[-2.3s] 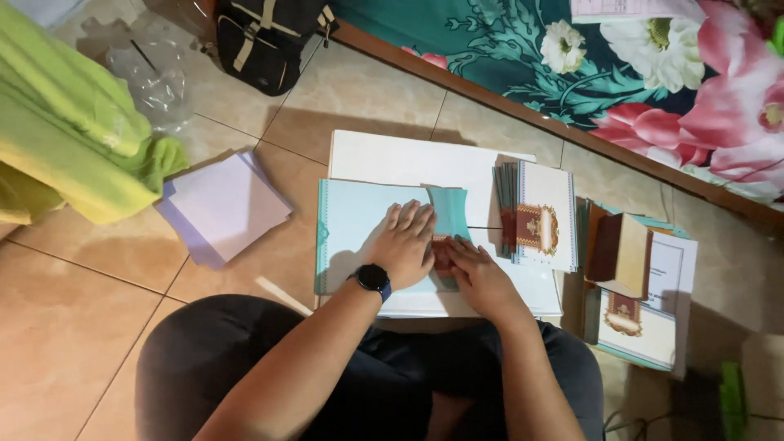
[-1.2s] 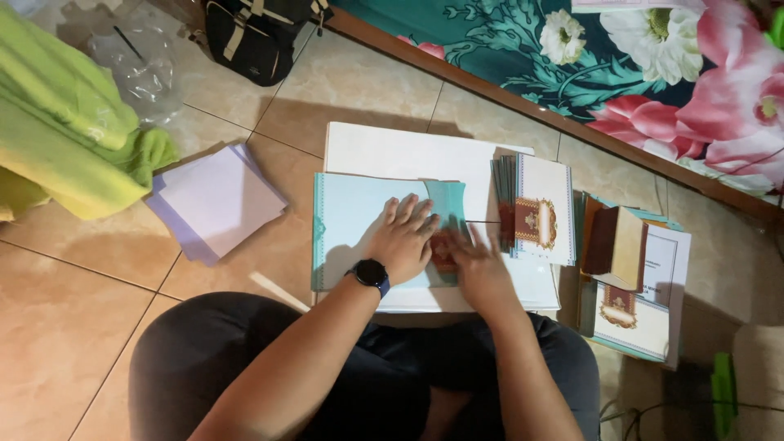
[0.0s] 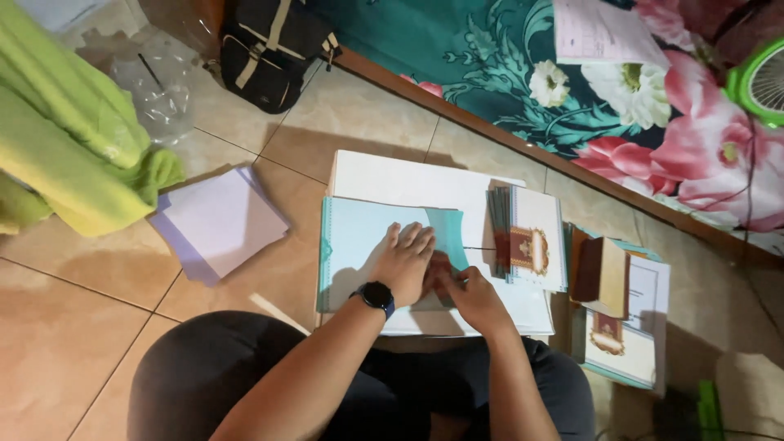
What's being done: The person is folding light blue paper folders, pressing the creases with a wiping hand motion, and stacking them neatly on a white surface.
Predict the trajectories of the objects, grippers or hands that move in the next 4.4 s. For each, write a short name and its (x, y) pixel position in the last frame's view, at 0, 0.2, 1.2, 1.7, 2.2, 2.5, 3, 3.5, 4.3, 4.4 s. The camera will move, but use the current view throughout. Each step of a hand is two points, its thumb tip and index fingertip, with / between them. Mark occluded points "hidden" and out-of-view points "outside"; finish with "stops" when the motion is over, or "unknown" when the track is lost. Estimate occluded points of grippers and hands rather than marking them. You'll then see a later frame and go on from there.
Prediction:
light blue paper folder: (392, 255) (391, 253) (401, 264) (399, 265) (398, 262) (400, 264) (520, 224) (541, 233) (538, 244) (538, 244)
left hand: (413, 268)/(431, 240) (433, 258)/(433, 232) (390, 239)/(382, 195) (409, 243)/(410, 215) (407, 239)/(404, 208) (408, 241)/(405, 212) (506, 256)/(485, 218) (529, 260)/(510, 227) (442, 288)/(443, 256) (443, 285)/(441, 255)
right hand: (441, 277)/(458, 281) (441, 276)/(449, 283) (424, 303)/(428, 264) (415, 255)/(420, 223) (418, 333)/(432, 300) (421, 281)/(430, 271) (552, 261)/(559, 246) (556, 261)/(571, 249) (452, 281)/(473, 253) (460, 275)/(466, 252)

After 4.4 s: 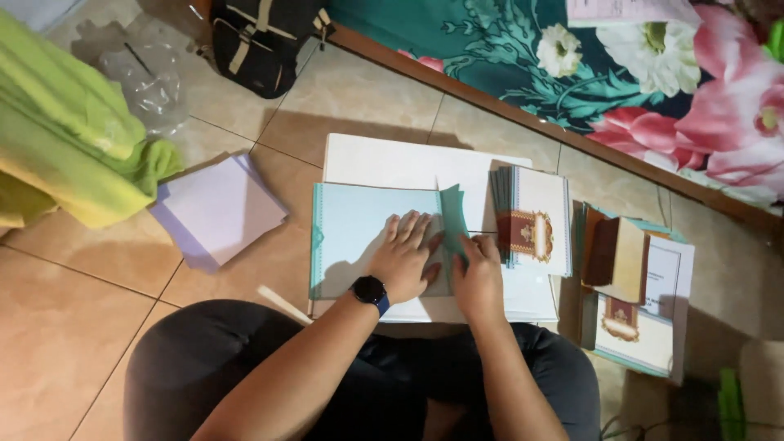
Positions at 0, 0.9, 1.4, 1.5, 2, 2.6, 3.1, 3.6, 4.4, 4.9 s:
light blue paper folder: (386, 243) (385, 241) (386, 245) (387, 244) (387, 238) (387, 244) (412, 239) (396, 245) (392, 247) (399, 244)
left hand: (437, 268)/(436, 236) (431, 265)/(434, 221) (428, 261)/(427, 232) (431, 261)/(425, 236) (426, 257)/(420, 223) (417, 265)/(431, 230) (424, 204)/(416, 233) (381, 238)/(359, 202) (404, 231)/(408, 201) (405, 226)/(402, 198)
right hand: (455, 257)/(461, 232) (438, 270)/(438, 259) (438, 247)/(432, 218) (437, 230)/(431, 201) (437, 311)/(445, 276) (440, 262)/(448, 262) (464, 266)/(458, 240) (415, 286)/(423, 249) (411, 301)/(423, 255) (429, 265)/(443, 252)

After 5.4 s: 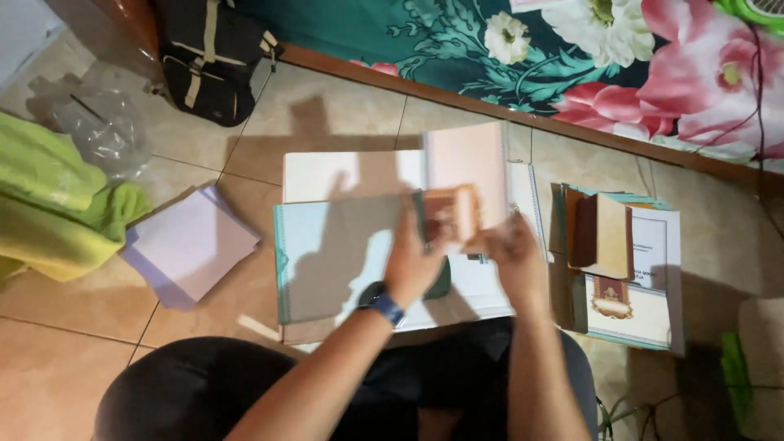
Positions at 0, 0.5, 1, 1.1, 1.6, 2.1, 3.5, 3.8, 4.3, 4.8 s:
light blue paper folder: (467, 186) (507, 198) (506, 209) stops
light blue paper folder: (355, 257) (355, 257) (360, 248) (358, 253) (360, 251) (355, 253) (357, 250) (357, 252) (357, 254) (379, 243)
left hand: (444, 228)/(426, 191) (507, 222)/(472, 200) (401, 260)/(403, 238) (405, 260)/(406, 234) (406, 270)/(403, 241) (403, 271)/(403, 238) (389, 267)/(387, 236) (379, 269)/(387, 233) (390, 246)/(392, 241) (369, 238)/(361, 242)
right hand: (480, 238)/(505, 219) (529, 229)/(543, 216) (444, 247)/(458, 228) (420, 261)/(442, 237) (427, 261)/(428, 235) (423, 256)/(415, 239) (408, 274)/(419, 264) (407, 265)/(424, 260) (406, 262)/(420, 255) (407, 265)/(395, 251)

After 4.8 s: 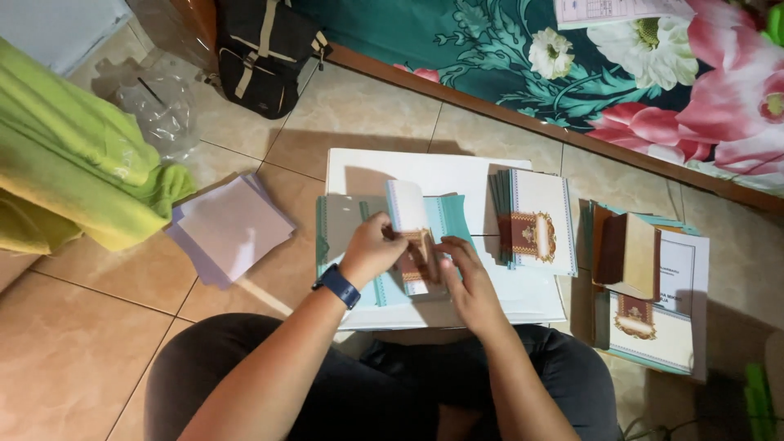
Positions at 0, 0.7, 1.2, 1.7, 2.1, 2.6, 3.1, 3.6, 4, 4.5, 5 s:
light blue paper folder: (412, 239) (391, 246) (386, 244) (392, 246) (440, 215) (542, 210) (538, 217) stops
light blue paper folder: hidden hidden hidden hidden (363, 250) (363, 250) (387, 245) (401, 243) (396, 245) (397, 247) (403, 238)
left hand: (404, 232)/(395, 236) (406, 243)/(401, 211) (405, 240)/(393, 205) (396, 235)/(394, 202) (435, 239)/(416, 193) (538, 227)/(502, 209) (442, 264)/(444, 232) (421, 264)/(437, 218) (426, 250)/(431, 221) (424, 268)/(424, 246) (418, 252)/(415, 234)
right hand: (443, 261)/(431, 247) (411, 258)/(409, 223) (419, 301)/(425, 261) (425, 258)/(438, 258) (480, 262)/(491, 237) (568, 239)/(579, 226) (475, 246)/(486, 231) (436, 260)/(432, 249) (432, 265)/(440, 244) (468, 259)/(463, 240) (433, 221)/(428, 188)

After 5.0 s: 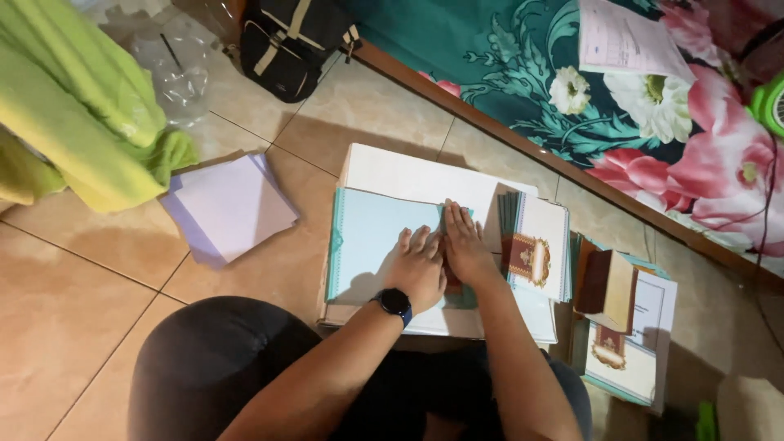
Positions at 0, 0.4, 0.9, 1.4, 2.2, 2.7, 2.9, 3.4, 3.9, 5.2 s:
light blue paper folder: (399, 250) (403, 250) (398, 257) (407, 249) (413, 251) (416, 251) (408, 248) (531, 227) (533, 240) (548, 253)
light blue paper folder: hidden hidden hidden hidden hidden hidden hidden (431, 264) (431, 264) (410, 258)
left hand: (442, 269)/(437, 252) (445, 271)/(439, 242) (462, 255)/(456, 246) (402, 262)/(389, 213) (432, 263)/(426, 233) (429, 303)/(436, 263) (447, 318)/(441, 259) (519, 310)/(517, 252) (533, 260)/(500, 235) (438, 294)/(441, 265)
right hand: (449, 240)/(448, 207) (445, 337)/(458, 301) (464, 286)/(465, 264) (440, 297)/(445, 273) (432, 279)/(445, 246) (439, 297)/(455, 270) (440, 276)/(450, 264) (567, 276)/(579, 250) (555, 272)/(567, 262) (471, 281)/(475, 259)

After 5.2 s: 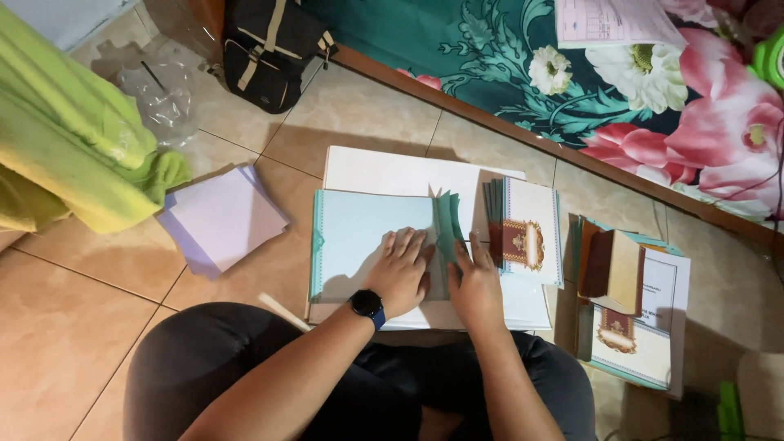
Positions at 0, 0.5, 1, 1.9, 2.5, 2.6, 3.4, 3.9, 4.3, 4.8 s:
light blue paper folder: (385, 247) (382, 247) (379, 246) (387, 248) (405, 248) (401, 252) (386, 247) (399, 249) (403, 241) (562, 213)
left hand: (421, 282)/(424, 254) (430, 280)/(426, 248) (423, 273)/(421, 244) (436, 253)/(438, 228) (385, 250)/(373, 229) (372, 259)/(357, 198) (404, 246)/(396, 214) (397, 246)/(400, 215) (404, 237)/(393, 203) (550, 239)/(547, 197)
right hand: (452, 267)/(455, 244) (441, 273)/(433, 248) (433, 256)/(429, 224) (447, 270)/(447, 257) (423, 283)/(426, 261) (421, 287)/(421, 262) (411, 243)/(413, 208) (423, 279)/(437, 271) (418, 257)/(433, 257) (558, 249)/(582, 230)

